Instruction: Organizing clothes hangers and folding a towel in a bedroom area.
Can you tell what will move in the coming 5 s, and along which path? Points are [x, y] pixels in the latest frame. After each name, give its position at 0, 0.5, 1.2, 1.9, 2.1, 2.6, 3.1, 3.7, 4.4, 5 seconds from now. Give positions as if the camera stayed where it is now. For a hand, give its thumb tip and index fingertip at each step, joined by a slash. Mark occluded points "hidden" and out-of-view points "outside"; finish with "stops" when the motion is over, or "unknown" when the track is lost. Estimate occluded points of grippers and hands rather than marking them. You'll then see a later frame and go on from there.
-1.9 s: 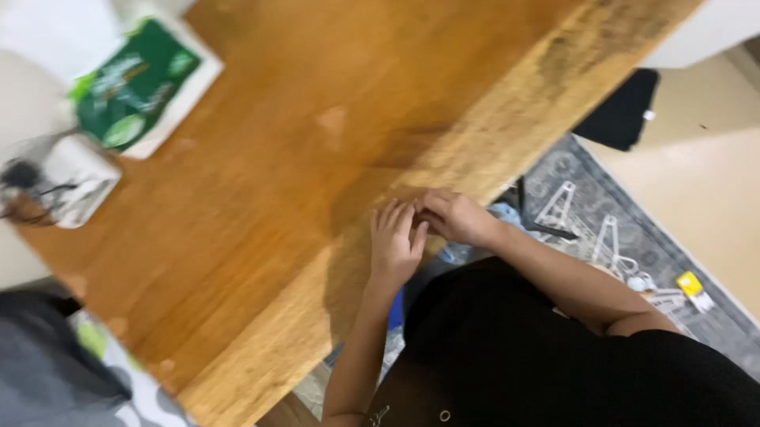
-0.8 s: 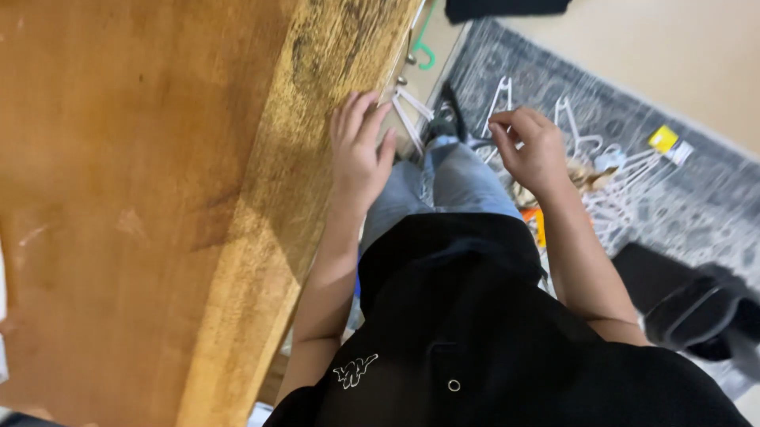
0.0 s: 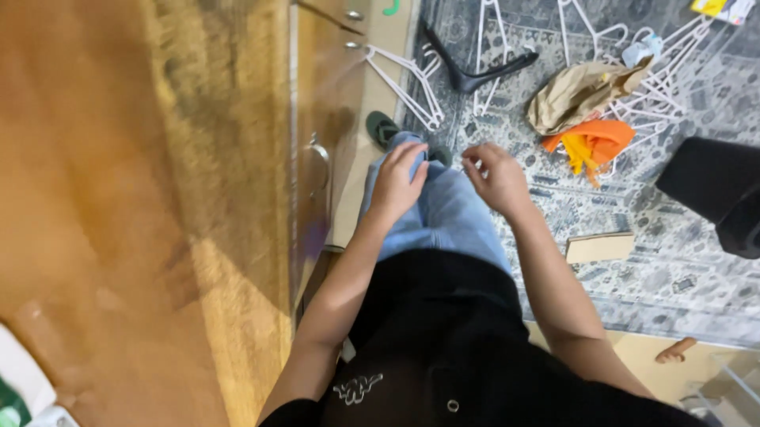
bunch of white hangers: [406, 85] [406, 85] [403, 86] [400, 86] [406, 91] [410, 70] [398, 52] [403, 27] outside [715, 15]
green hanger: [391, 7] [391, 7] [391, 7] [391, 7] [391, 7] [391, 7] outside outside outside outside
left hand: [425, 164]/[423, 146] [430, 110]/[428, 100] [424, 85]/[424, 77] [420, 86]/[421, 75] [425, 84]/[425, 74] [418, 64]/[416, 69] [405, 79]/[408, 84] [406, 67]/[409, 76] [531, 59]/[524, 53] [659, 56]/[649, 51]
right hand: [465, 164]/[466, 158] [451, 119]/[452, 113] [430, 83]/[437, 84] [419, 75]/[419, 85] [424, 71]/[427, 81] [428, 26]/[429, 24] [395, 27]/[392, 21] [423, 45]/[420, 41] [521, 64]/[523, 55] [634, 93]/[647, 82]

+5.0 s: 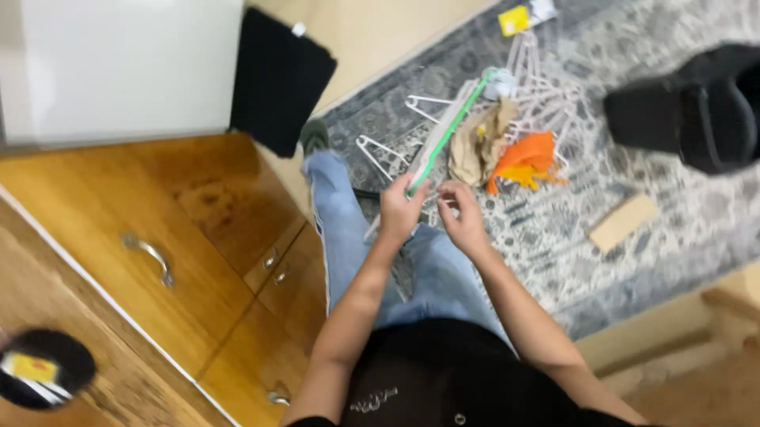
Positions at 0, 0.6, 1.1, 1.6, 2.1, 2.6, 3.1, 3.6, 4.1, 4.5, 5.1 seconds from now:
bunch of white hangers: [435, 142] [420, 22] outside outside outside [562, 28] [546, 43] [546, 34] [553, 40] [534, 51] [549, 46]
green hanger: [446, 136] [423, 26] outside outside [568, 0] [552, 37] [535, 52] [535, 41] [544, 48] [529, 55] [546, 55]
left hand: [426, 182]/[421, 178] [400, 54]/[400, 55] outside outside outside [537, 23]/[525, 25] [523, 30]/[516, 31] [522, 21]/[516, 22] [529, 24]/[522, 23] [525, 35]/[516, 25] [524, 44]/[518, 40]
right hand: [441, 199]/[442, 188] [416, 95]/[423, 87] [444, 72]/[452, 70] [490, 45]/[500, 48] [510, 44]/[523, 52] [504, 75]/[512, 88] [484, 84]/[488, 102] [486, 90]/[488, 100] [480, 94]/[484, 105] [485, 100]/[489, 101] [494, 111]/[497, 116]

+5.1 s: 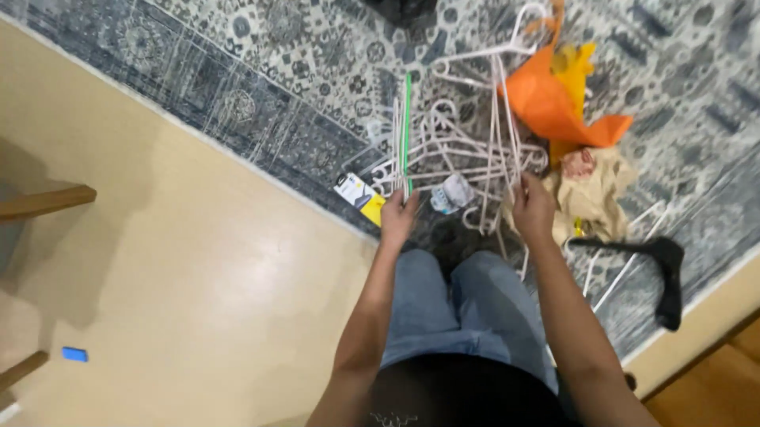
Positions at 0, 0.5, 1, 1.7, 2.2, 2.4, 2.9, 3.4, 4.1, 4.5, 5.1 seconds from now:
bunch of white hangers: [397, 154] [415, 166] [439, 146] [453, 153] [463, 162] [463, 170] [396, 187] stops
green hanger: [406, 148] [422, 161] [449, 158] [463, 154] [471, 163] [470, 165] [401, 190] stops
white plastic hanger: [505, 148] [557, 154] [576, 169] [489, 216] [480, 183] hidden hidden hidden hidden hidden hidden
pair of white hangers: hidden hidden hidden hidden hidden hidden [474, 132] [467, 126] [462, 120] [455, 117] [480, 145]
left hand: [414, 194]/[409, 200] [424, 196]/[423, 200] [442, 178]/[451, 180] [464, 189]/[469, 184] [471, 202]/[466, 190] [463, 202]/[464, 193] [414, 218]/[414, 210] [404, 215]/[406, 209] [403, 218]/[407, 212] [403, 218]/[406, 212] [409, 222]/[412, 215]
right hand: [516, 186]/[521, 176] [567, 196]/[560, 197] [544, 210]/[537, 209] [486, 232]/[474, 213] [467, 211]/[471, 192] [467, 215]/[468, 201] [476, 186]/[493, 171] [449, 178]/[451, 181] [429, 159]/[430, 156] [422, 163]/[424, 159] [451, 185]/[463, 176]

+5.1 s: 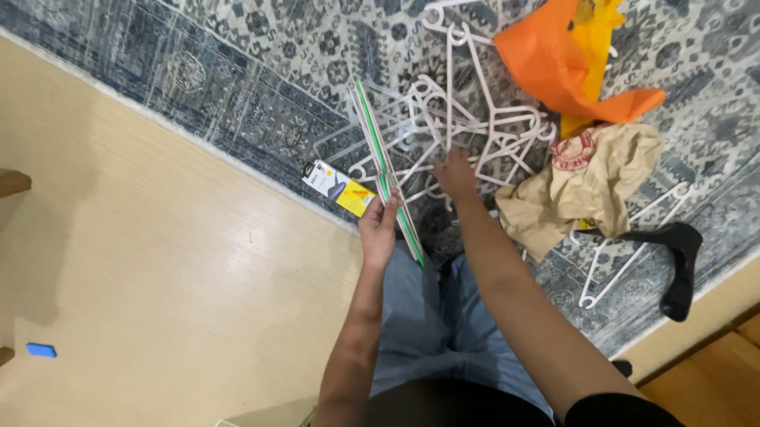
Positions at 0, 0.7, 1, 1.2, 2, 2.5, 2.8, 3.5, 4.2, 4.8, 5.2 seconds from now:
bunch of white hangers: [382, 166] [398, 155] [417, 141] [415, 137] [431, 150] [440, 154] [446, 161] [454, 141] [423, 179] [380, 169] [353, 174]
green hanger: [386, 170] [402, 159] [420, 140] [418, 136] [438, 145] [445, 150] [452, 160] [460, 134] [467, 131] [453, 129] [453, 129]
pair of white hangers: [471, 113] [517, 110] [499, 194] [459, 223] [456, 195] [486, 177] [475, 186] [480, 165] [550, 128] [391, 168] hidden
left hand: [392, 202]/[396, 194] [408, 183]/[410, 173] [433, 165]/[434, 152] [432, 161]/[437, 156] [453, 196]/[452, 175] [459, 191]/[462, 181] [460, 192]/[461, 184] [465, 191]/[462, 176] [428, 171]/[429, 168] [401, 197]/[399, 182] [376, 197]/[380, 197]
right hand: [439, 158]/[453, 148] [511, 177]/[503, 177] [482, 207]/[478, 201] [473, 216]/[469, 209] [444, 207]/[449, 193] [498, 207]/[495, 202] [468, 189]/[465, 185] [470, 174]/[466, 171] [558, 164]/[555, 161] [403, 220]/[398, 190] [461, 177]/[464, 179]

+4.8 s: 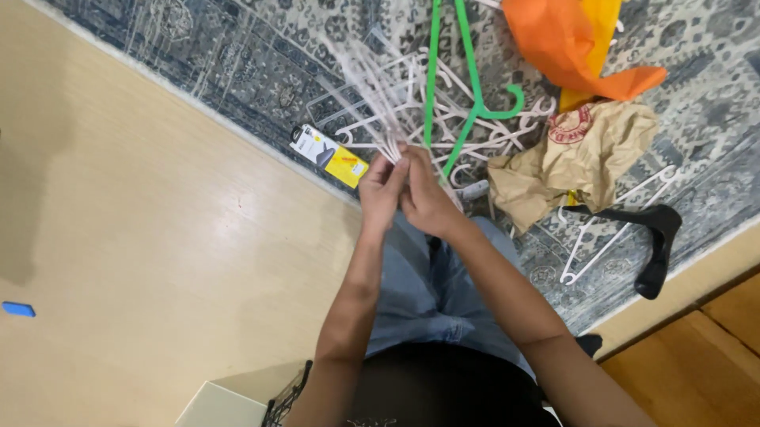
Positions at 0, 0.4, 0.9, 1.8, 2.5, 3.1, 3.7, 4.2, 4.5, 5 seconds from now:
bunch of white hangers: [386, 130] [357, 136] [382, 129] [381, 127] [389, 132] [384, 128] [383, 119] [420, 128] [434, 132] [369, 133]
green hanger: [461, 95] [461, 95] [444, 76] [413, 28] stops
white plastic hanger: hidden hidden hidden [418, 107] [416, 101] [422, 98] [475, 110] [475, 158] [464, 110] hidden
left hand: [405, 161]/[404, 145] [379, 161]/[383, 161] [387, 165]/[392, 161] [385, 160]/[389, 155] [393, 164]/[398, 158] [391, 164]/[396, 157] [389, 148]/[395, 142] [423, 164]/[422, 156] [429, 181]/[430, 170] [378, 164]/[377, 153]
right hand: [407, 182]/[404, 152] [460, 148]/[463, 150] [429, 128]/[432, 126] [447, 157]/[448, 155] [439, 131]/[447, 92] [461, 129]/[458, 120] [530, 172]/[529, 159] [518, 138]/[497, 134] [468, 121]/[457, 115] [436, 184]/[437, 169]

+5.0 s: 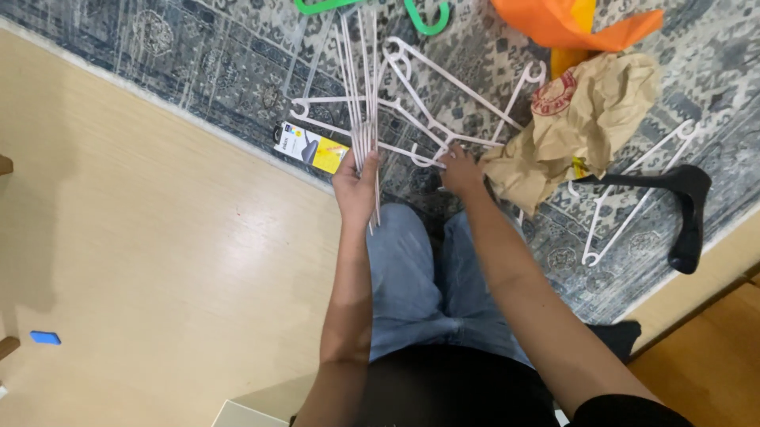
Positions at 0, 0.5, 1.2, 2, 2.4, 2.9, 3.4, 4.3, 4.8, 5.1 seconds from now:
bunch of white hangers: [363, 125] [343, 133] [320, 126] [409, 98] [405, 107] [379, 114] [381, 110] [430, 94] [402, 104] [404, 103]
white plastic hanger: [380, 128] [374, 129] [471, 74] [443, 125] hidden hidden hidden hidden hidden hidden
white plastic hanger: [445, 101] [445, 101] [445, 101] [445, 101] [445, 101] [470, 97] [483, 60] [521, 48] hidden hidden
small pale blue packaging card: [462, 177] [462, 177] [462, 177] [462, 177] [462, 177] [462, 177] [462, 177] [470, 163] [438, 100] [472, 48]
left hand: [376, 154]/[374, 144] [349, 158]/[351, 151] [330, 148]/[333, 141] [411, 132]/[421, 134] [413, 145]/[410, 140] [390, 142]/[388, 137] [383, 143]/[381, 138] [438, 118]/[436, 108] [410, 137]/[406, 129] [413, 132]/[409, 128]
right hand: [442, 176]/[441, 161] [426, 175]/[425, 153] [507, 119]/[496, 115] [468, 86]/[486, 94] [473, 88]/[489, 61] [460, 171]/[468, 161] [465, 139]/[469, 136] [467, 155]/[473, 139] [443, 138]/[445, 134] [444, 179]/[448, 169]

